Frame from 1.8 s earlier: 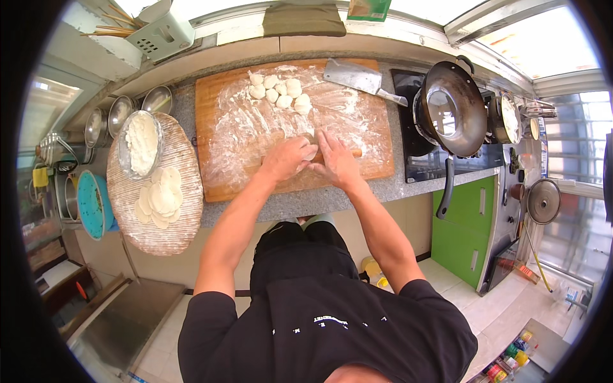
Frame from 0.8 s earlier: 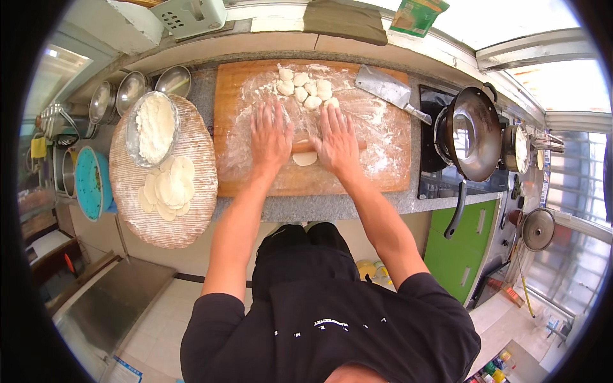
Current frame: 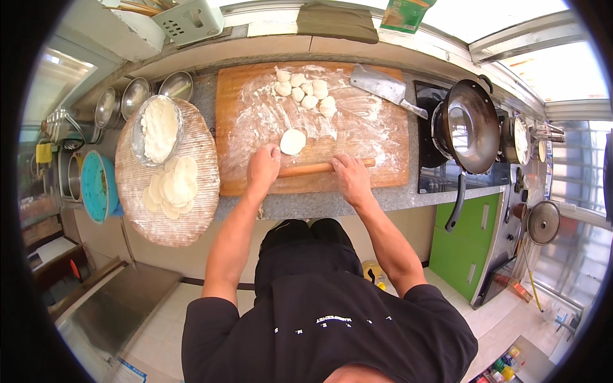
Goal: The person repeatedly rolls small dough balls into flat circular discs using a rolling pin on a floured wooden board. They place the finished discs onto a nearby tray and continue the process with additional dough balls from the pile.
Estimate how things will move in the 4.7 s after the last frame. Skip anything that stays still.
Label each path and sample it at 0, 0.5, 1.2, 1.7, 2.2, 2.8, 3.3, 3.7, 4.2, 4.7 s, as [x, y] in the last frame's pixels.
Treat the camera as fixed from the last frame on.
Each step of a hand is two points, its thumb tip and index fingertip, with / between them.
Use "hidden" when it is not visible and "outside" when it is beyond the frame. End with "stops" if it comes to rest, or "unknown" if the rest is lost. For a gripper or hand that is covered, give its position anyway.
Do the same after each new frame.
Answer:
wooden rolling pin: [321, 168] [297, 142] [308, 164] [314, 164] [315, 163] [336, 173] [340, 180] [333, 171] [320, 144] [325, 158]
flat dough disc: [293, 142] [294, 142] [298, 143] [291, 140] [171, 175] stops
small dough piece: [283, 88] [283, 88] [283, 88] [283, 88] [283, 88] [303, 130] [318, 153] [314, 152] [313, 147] [313, 147]
left hand: [273, 148]/[273, 145] [272, 132]/[254, 116] [293, 141]/[285, 131] [285, 144]/[284, 140] [194, 162]/[186, 153] [304, 142]/[301, 137] [340, 155]/[343, 129] [317, 115]/[309, 97] [302, 119]/[290, 95] [310, 148]/[307, 135]
right hand: [336, 172]/[332, 162] [298, 139]/[296, 115] [322, 165]/[317, 156] [329, 167]/[326, 156] [330, 166]/[328, 156] [351, 180]/[351, 170] [357, 182]/[357, 174] [353, 178]/[354, 168] [322, 139]/[338, 111] [332, 162]/[330, 150]

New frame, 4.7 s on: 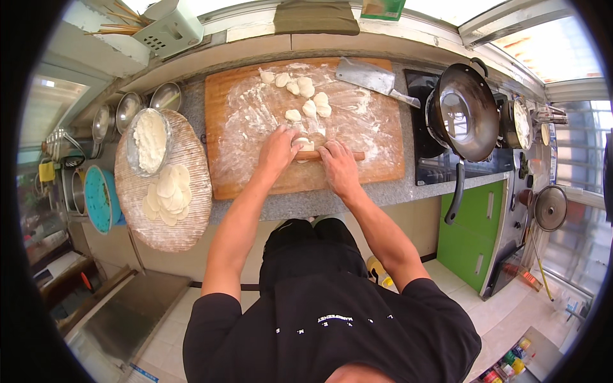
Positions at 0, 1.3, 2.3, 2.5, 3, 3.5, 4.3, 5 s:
wooden rolling pin: [316, 155] [327, 160] [328, 159] [328, 159] [335, 141] [337, 147] [337, 147] [335, 142]
small dough piece: [304, 146] [303, 148] [307, 148] [306, 147] [298, 139] [316, 151] [310, 155] [297, 160]
left hand: [300, 146]/[297, 134] [297, 142]/[300, 138] [300, 143]/[300, 140] [298, 142]/[298, 138] [290, 133]/[294, 133] [311, 145]/[313, 145] [300, 150]/[302, 147] [288, 164]/[281, 153]
right hand: [323, 159]/[320, 147] [338, 164]/[334, 153] [337, 164]/[334, 152] [339, 163]/[335, 153] [330, 147]/[332, 131] [318, 145]/[315, 143] [315, 149]/[312, 147] [330, 147]/[328, 133]

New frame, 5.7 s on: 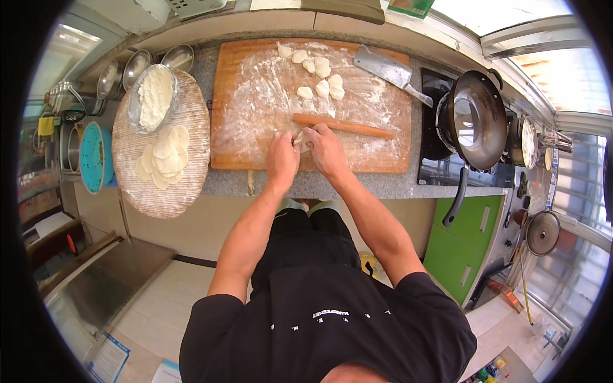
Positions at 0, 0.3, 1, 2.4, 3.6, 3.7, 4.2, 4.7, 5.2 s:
small dough piece: [302, 142] [305, 144] [314, 135] [313, 137] [302, 145] [303, 145] [302, 137] [300, 147] [303, 150]
left hand: [298, 144]/[294, 137] [302, 142]/[302, 136] [310, 140]/[309, 138] [312, 142]/[310, 131] [297, 138]/[302, 137] [297, 139]/[303, 138] [303, 140]/[306, 136] [275, 144]/[276, 137] [250, 156]/[250, 146]
right hand: [309, 142]/[307, 132] [310, 140]/[307, 131] [317, 132]/[312, 130] [315, 138]/[308, 136] [304, 151]/[303, 136] [305, 151]/[302, 136] [307, 146]/[305, 130] [302, 153]/[303, 136] [268, 154]/[271, 123]

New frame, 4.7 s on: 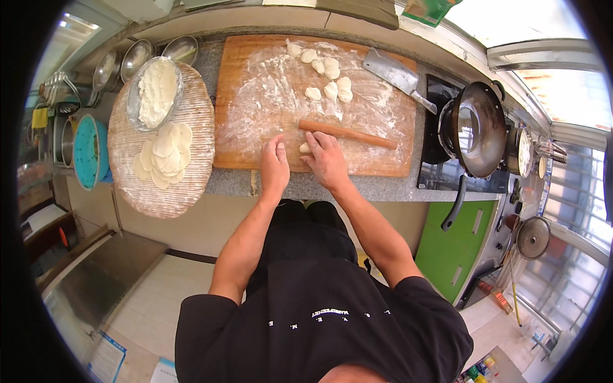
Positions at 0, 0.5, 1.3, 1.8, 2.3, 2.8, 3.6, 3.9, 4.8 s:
wooden rolling pin: [348, 133] [348, 133] [348, 133] [350, 132] [348, 131] [349, 130] [364, 128] [320, 147] [325, 157]
small dough piece: [306, 148] [309, 152] [316, 158] [264, 124] [264, 124] [292, 131] [306, 142] [311, 145] [303, 145]
left hand: [280, 143]/[281, 135] [255, 155]/[254, 144] [321, 152]/[319, 146] [259, 90]/[247, 81] [240, 85]/[237, 77] [294, 138]/[288, 132] [326, 121]/[306, 93] [290, 136]/[276, 111] [302, 140]/[301, 134]
right hand: [307, 154]/[309, 136] [272, 153]/[276, 121] [349, 125]/[328, 105] [345, 131]/[357, 115] [351, 133]/[363, 116] [364, 146]/[368, 134] [375, 151]/[380, 141] [339, 160]/[340, 149] [334, 164]/[329, 151]

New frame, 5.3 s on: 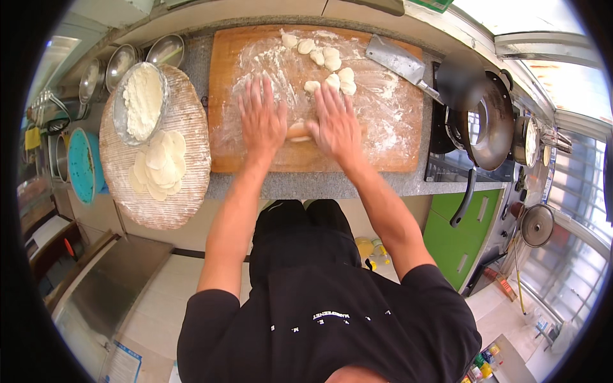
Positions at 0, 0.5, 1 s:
wooden rolling pin: [305, 129] [314, 144] [316, 150]
left hand: [286, 104]/[267, 81] [301, 157]/[306, 130] [270, 135]/[262, 127]
right hand: [306, 121]/[318, 90] [314, 151]/[318, 121] [328, 155]/[323, 143]

